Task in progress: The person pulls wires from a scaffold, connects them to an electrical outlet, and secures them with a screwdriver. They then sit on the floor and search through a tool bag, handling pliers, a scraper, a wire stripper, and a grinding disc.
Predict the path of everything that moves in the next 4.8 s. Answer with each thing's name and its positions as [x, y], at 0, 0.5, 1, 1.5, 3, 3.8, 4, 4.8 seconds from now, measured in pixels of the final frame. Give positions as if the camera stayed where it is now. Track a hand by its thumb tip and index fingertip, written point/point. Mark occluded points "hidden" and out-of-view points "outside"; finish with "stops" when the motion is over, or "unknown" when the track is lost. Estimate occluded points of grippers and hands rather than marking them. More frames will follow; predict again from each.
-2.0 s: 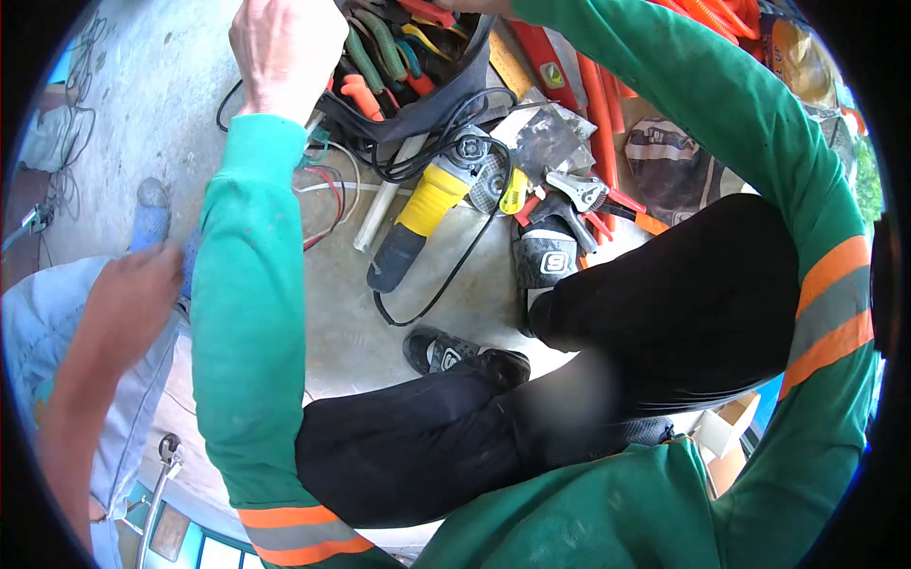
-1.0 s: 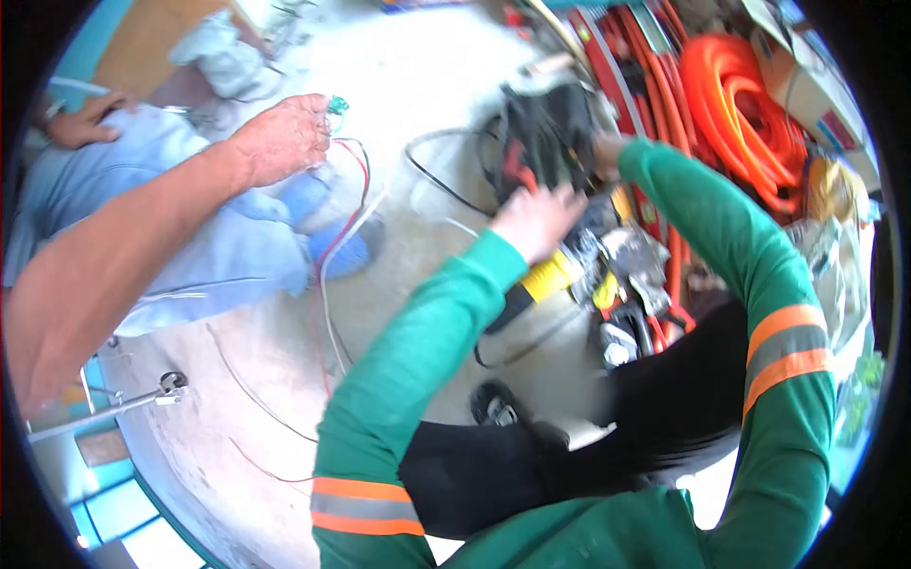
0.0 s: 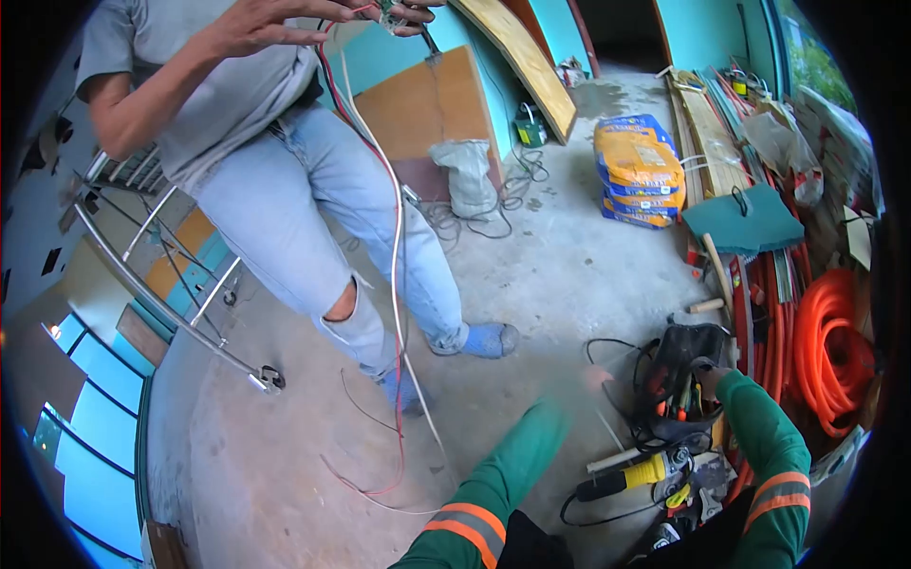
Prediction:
left hand: [597, 386]/[612, 379] [575, 390]/[590, 381] [585, 385]/[602, 379] stops

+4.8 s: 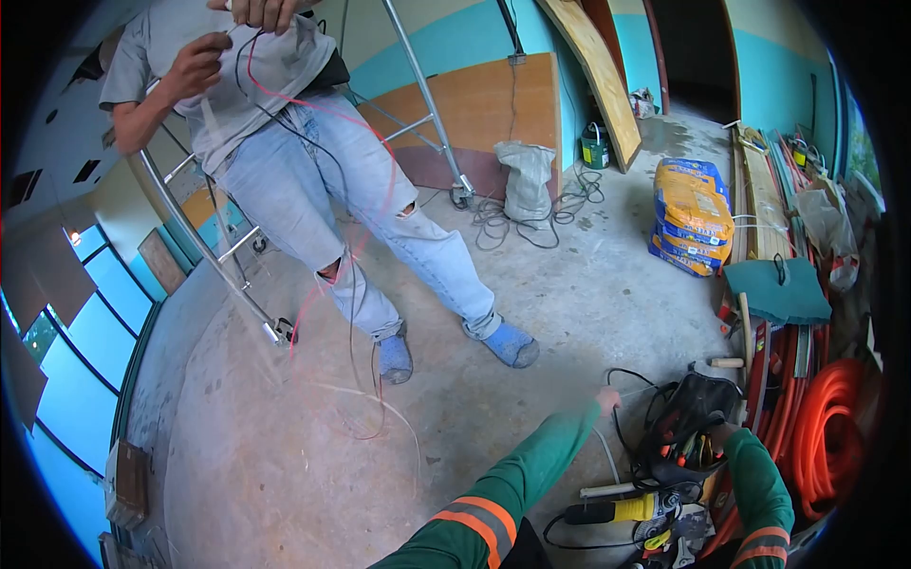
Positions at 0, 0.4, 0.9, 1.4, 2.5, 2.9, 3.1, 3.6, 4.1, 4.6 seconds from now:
black tool bag: [693, 430] [693, 430] [694, 430] [685, 434] [697, 425] [700, 422] [700, 424] [700, 430] [687, 436] [677, 439]
olive-green-handled pliers: hidden hidden hidden hidden [700, 421] [700, 421] [700, 421] [704, 435] [763, 339] [672, 188]
left hand: [605, 410]/[619, 407] [603, 409]/[617, 406] [602, 409]/[617, 407] [598, 405]/[609, 403] [696, 391]/[715, 373] [700, 383]/[717, 366] [702, 386]/[721, 369] [691, 388]/[709, 370] [664, 396]/[681, 372] [658, 406]/[680, 390]
right hand: [714, 449]/[708, 434] [716, 449]/[709, 433] [716, 447]/[709, 434] [705, 420]/[702, 406] [700, 447]/[714, 424] [705, 431]/[714, 418] [688, 439]/[706, 425] [715, 418]/[719, 415] [786, 380]/[777, 355] [687, 278]/[678, 236]

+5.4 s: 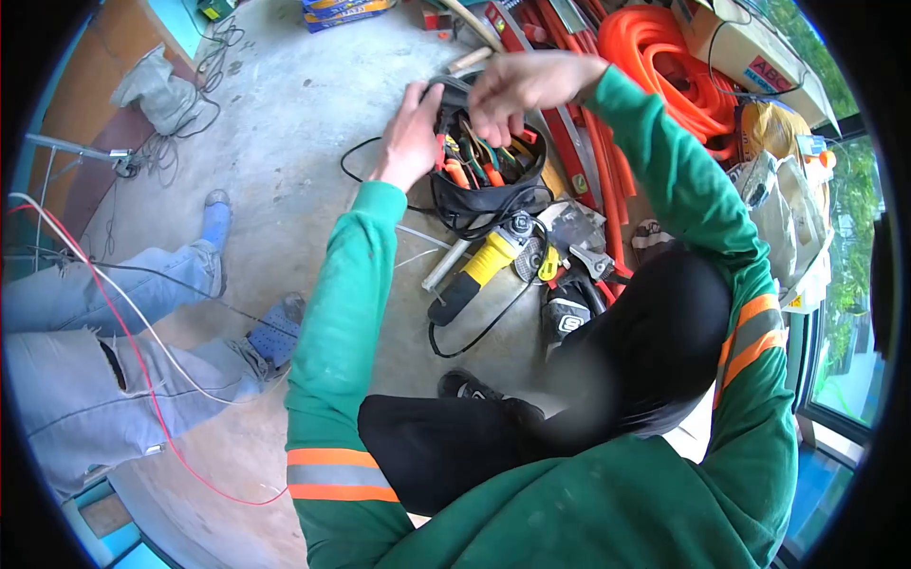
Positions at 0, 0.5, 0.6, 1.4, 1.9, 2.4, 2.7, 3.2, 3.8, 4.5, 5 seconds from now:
black tool bag: [481, 154] [488, 143] [491, 145] [497, 159] [501, 167] [488, 170] [492, 167] [495, 163] [497, 159] [488, 157] [488, 157]
left hand: [420, 125]/[438, 84] [444, 121]/[453, 81] [443, 130]/[452, 86] unknown
right hand: [477, 115]/[487, 131] [499, 172]/[477, 159] [507, 172]/[482, 162] unknown

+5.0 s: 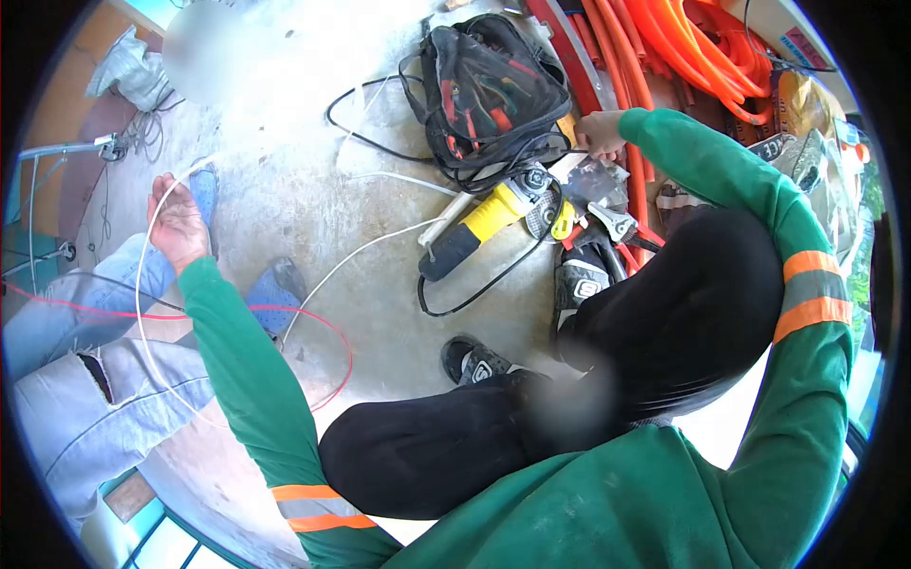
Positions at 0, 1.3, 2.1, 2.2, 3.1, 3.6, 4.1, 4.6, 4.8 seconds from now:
black tool bag: [491, 92] [502, 90] [504, 93] [503, 93] [544, 80] [548, 90] [540, 83] [519, 75] [514, 76]
left hand: [151, 198]/[160, 187] [450, 53]/[452, 47] [470, 43]/[460, 47] [481, 52]/[467, 52] [498, 54]/[499, 58] [504, 52]/[506, 55] [496, 62]/[495, 67] [489, 62]/[480, 62] [476, 59]/[468, 60]
right hand: [588, 151]/[593, 154] [547, 81]/[561, 96] [527, 88]/[524, 91] [523, 73]/[523, 76] [581, 163]/[573, 145] [580, 171]/[577, 167] [533, 147]/[531, 143] [516, 140]/[524, 140] [532, 130]/[531, 138]

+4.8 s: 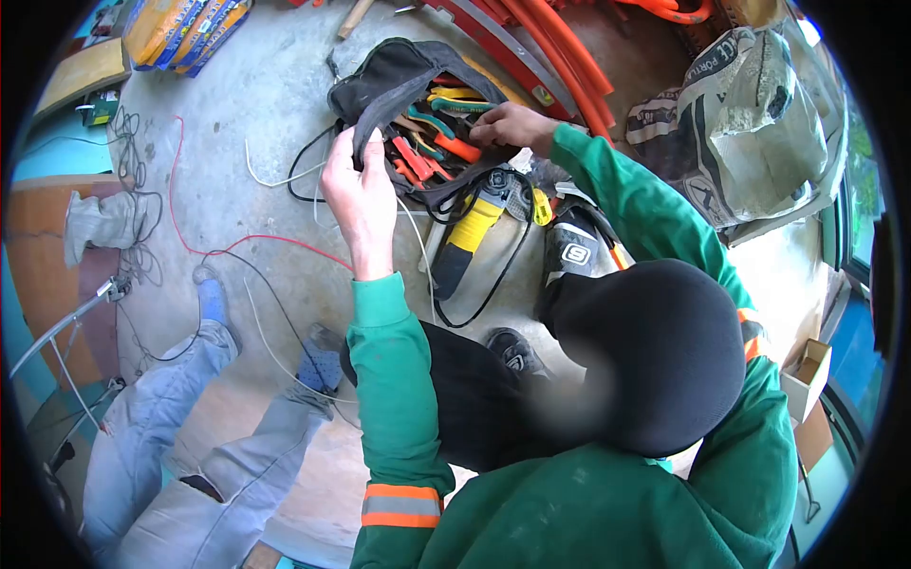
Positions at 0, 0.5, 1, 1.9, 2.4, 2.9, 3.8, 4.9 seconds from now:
black tool bag: [420, 121] [428, 123] [435, 112] [439, 128] [429, 121] [424, 115] [429, 146] [427, 119]
olive-green-handled pliers: hidden hidden hidden hidden hidden [117, 124] [247, 90] hidden
silver pipe cutter with red handles: hidden hidden hidden [594, 194] [606, 188] [471, 129] hidden hidden
green and yellow screwdriver: [464, 105] [481, 97] [476, 101] [476, 101] [476, 101] [476, 101] hidden hidden
left hand: [376, 128]/[372, 126] [378, 119]/[381, 111] [377, 109]/[383, 99] [351, 112]/[362, 105] [353, 112]/[365, 104] [376, 103]/[376, 87] [368, 118]/[368, 107] [405, 121]/[399, 106]
right hand: [472, 134]/[476, 139] [484, 121]/[482, 135] [465, 129]/[471, 130] [605, 228]/[621, 180] [616, 225]/[607, 178] [485, 158]/[492, 159] [287, 123]/[249, 56] [446, 111]/[428, 74]

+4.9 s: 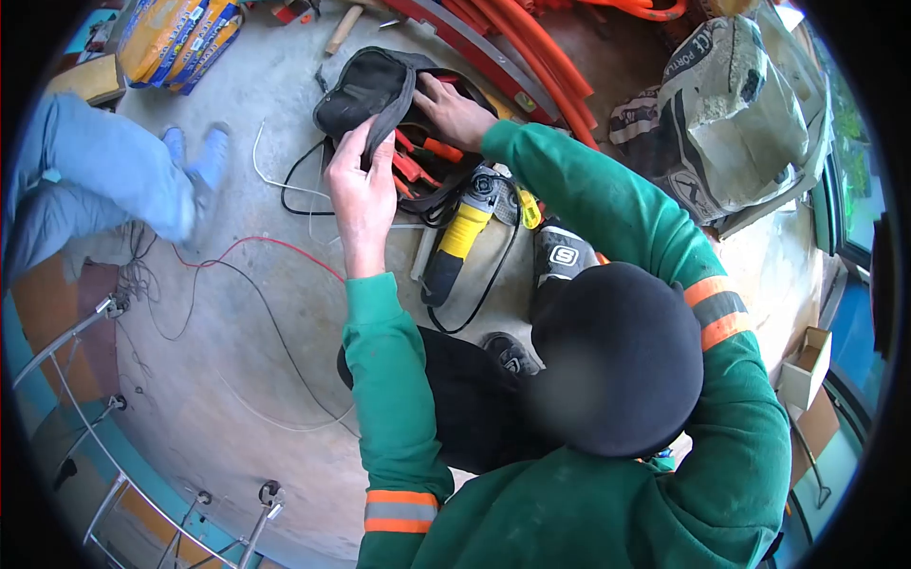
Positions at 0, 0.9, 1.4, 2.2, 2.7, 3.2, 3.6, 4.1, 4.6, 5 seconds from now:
black tool bag: [410, 128] [412, 129] [412, 126] [423, 133] [426, 138] [425, 136] [423, 134] [423, 120] stops
round grinding disc: hidden hidden hidden hidden hidden [547, 153] [580, 202] [624, 118] [617, 121] [608, 77]
left hand: [389, 131]/[384, 117] [382, 120]/[374, 111] [368, 125]/[364, 117] [361, 121]/[364, 119] [370, 116]/[372, 115] [360, 117]/[365, 114] stops
right hand: [431, 121]/[413, 86] [445, 94]/[429, 67] [462, 97]/[443, 89] [561, 165]/[579, 133] [579, 180]/[589, 168] [569, 167]/[574, 162] [598, 183]/[604, 168] [663, 154]/[669, 149] [659, 153]/[667, 159] [640, 120]/[645, 115]

